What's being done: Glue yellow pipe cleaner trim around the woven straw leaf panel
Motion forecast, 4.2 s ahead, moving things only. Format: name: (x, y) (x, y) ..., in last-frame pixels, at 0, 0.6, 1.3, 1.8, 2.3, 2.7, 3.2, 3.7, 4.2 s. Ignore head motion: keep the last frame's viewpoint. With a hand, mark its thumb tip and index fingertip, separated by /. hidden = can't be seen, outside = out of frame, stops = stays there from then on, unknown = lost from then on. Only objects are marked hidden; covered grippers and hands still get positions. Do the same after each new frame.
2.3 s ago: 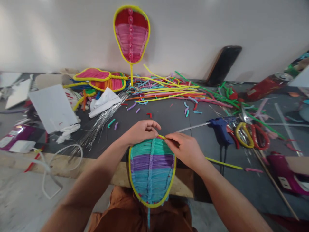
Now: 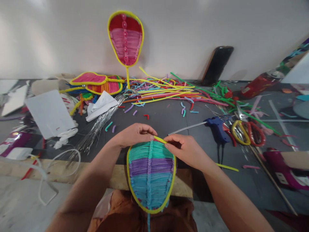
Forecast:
teal and purple woven leaf panel with yellow trim: (151, 173) (150, 175) (150, 176) (150, 176) (152, 177) (154, 179) (154, 177) (155, 178) (156, 180)
left hand: (155, 139)/(157, 137) (154, 138)/(154, 141) (154, 140)/(154, 142) (156, 139)/(155, 141) (158, 144)/(158, 137) (159, 145)/(159, 141) (159, 144)/(161, 143) (159, 144)/(161, 138) (161, 145)/(161, 142)

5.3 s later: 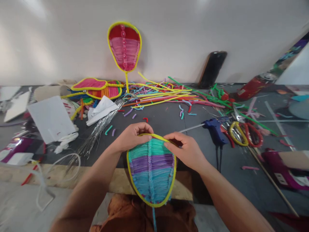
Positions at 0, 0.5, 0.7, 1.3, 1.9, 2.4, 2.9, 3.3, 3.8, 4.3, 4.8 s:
teal and purple woven leaf panel with yellow trim: (151, 169) (151, 171) (149, 170) (146, 163) (154, 159) (152, 165) (153, 163) (155, 164) (155, 159) (158, 143) (165, 134)
left hand: (152, 137)/(152, 135) (154, 136)/(157, 137) (151, 135)/(153, 137) (145, 130)/(144, 130) (145, 129)/(142, 129) (151, 123)/(154, 127) (136, 132)/(135, 135) (139, 136)/(137, 134) (143, 132)/(142, 131) (137, 115)/(147, 121) (136, 116)/(147, 125)
right hand: (165, 144)/(162, 141) (165, 144)/(161, 140) (166, 144)/(164, 137) (168, 140)/(160, 136) (169, 140)/(163, 129) (168, 142)/(161, 134) (170, 141)/(165, 131) (171, 140)/(166, 131) (168, 135)/(165, 128) (176, 126)/(175, 121) (184, 122)/(184, 117)

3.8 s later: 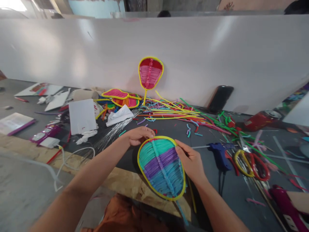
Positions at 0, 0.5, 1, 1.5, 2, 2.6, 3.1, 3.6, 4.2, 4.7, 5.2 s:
teal and purple woven leaf panel with yellow trim: (161, 166) (165, 153) (173, 146) (174, 142) (161, 160) (159, 165) (160, 166) (161, 166) (154, 179) (153, 180) (155, 149)
left hand: (154, 139)/(154, 138) (151, 124)/(158, 131) (150, 125)/(158, 135) (159, 143)/(165, 144) (149, 124)/(157, 128) (156, 136)/(159, 137) (155, 142)/(155, 133) (155, 140)/(155, 143) (161, 152)/(165, 152) (160, 151)/(159, 152) (145, 150)/(150, 152)
right hand: (176, 147)/(173, 141) (184, 140)/(183, 136) (191, 138)/(192, 134) (194, 137)/(195, 133) (178, 142)/(176, 138) (172, 146)/(170, 141) (175, 146)/(173, 141) (175, 146)/(173, 141) (165, 156)/(161, 149) (164, 157)/(159, 148) (172, 160)/(158, 151)

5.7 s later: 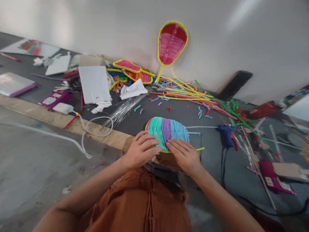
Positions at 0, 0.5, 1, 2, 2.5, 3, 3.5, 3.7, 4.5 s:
teal and purple woven leaf panel with yellow trim: (167, 133) (167, 134) (168, 137) (172, 159) (181, 161) (184, 164) (185, 165) (185, 165) (182, 165)
left hand: (156, 151)/(161, 150) (139, 135)/(141, 129) (148, 138)/(152, 137) (183, 144)/(183, 144) (186, 151)/(185, 150) (191, 153)/(187, 155) (189, 154)/(188, 156) (187, 155)/(188, 156) (186, 153)/(188, 156)
right hand: (174, 150)/(164, 145) (179, 148)/(172, 142) (181, 152)/(174, 146) (205, 152)/(200, 140) (200, 153)/(194, 154) (200, 156)/(191, 157) (196, 159)/(192, 159) (194, 160)/(192, 158) (188, 161)/(188, 152)

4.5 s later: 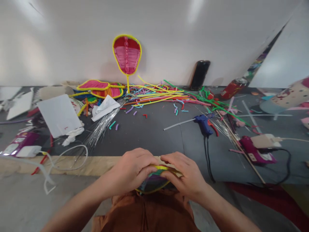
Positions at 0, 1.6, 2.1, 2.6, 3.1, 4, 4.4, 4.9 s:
teal and purple woven leaf panel with yellow trim: (154, 180) (149, 178) (151, 176) (151, 178) (151, 179) (151, 179) (152, 178) (142, 179)
blue hot glue gun: (203, 124) hidden (207, 168) (198, 169) (198, 169) (198, 171) (202, 167) (202, 122)
left hand: (156, 166)/(161, 167) (155, 168)/(156, 164) (155, 160)/(153, 159) (157, 162)/(154, 162) (157, 162)/(154, 163) (158, 162)/(155, 162) (158, 163)/(155, 162) (147, 159)/(150, 159)

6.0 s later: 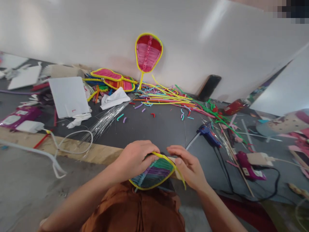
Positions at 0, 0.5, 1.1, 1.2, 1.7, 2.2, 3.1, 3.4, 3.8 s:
teal and purple woven leaf panel with yellow trim: (151, 172) (153, 172) (155, 172) (154, 172) (152, 173) (149, 172) (150, 158) (150, 155) (156, 148)
left hand: (157, 155)/(159, 155) (159, 157)/(160, 155) (158, 154)/(163, 153) (159, 155)/(163, 149) (159, 155)/(160, 156) (154, 152)/(154, 154) (153, 131)/(152, 132) (152, 129)/(151, 130) (155, 130)/(158, 128)
right hand: (175, 159)/(167, 154) (167, 160)/(162, 158) (164, 158)/(159, 156) (163, 158)/(160, 155) (164, 160)/(160, 156) (164, 160)/(159, 157) (163, 139)/(158, 135) (163, 133)/(156, 132) (167, 133)/(160, 134)

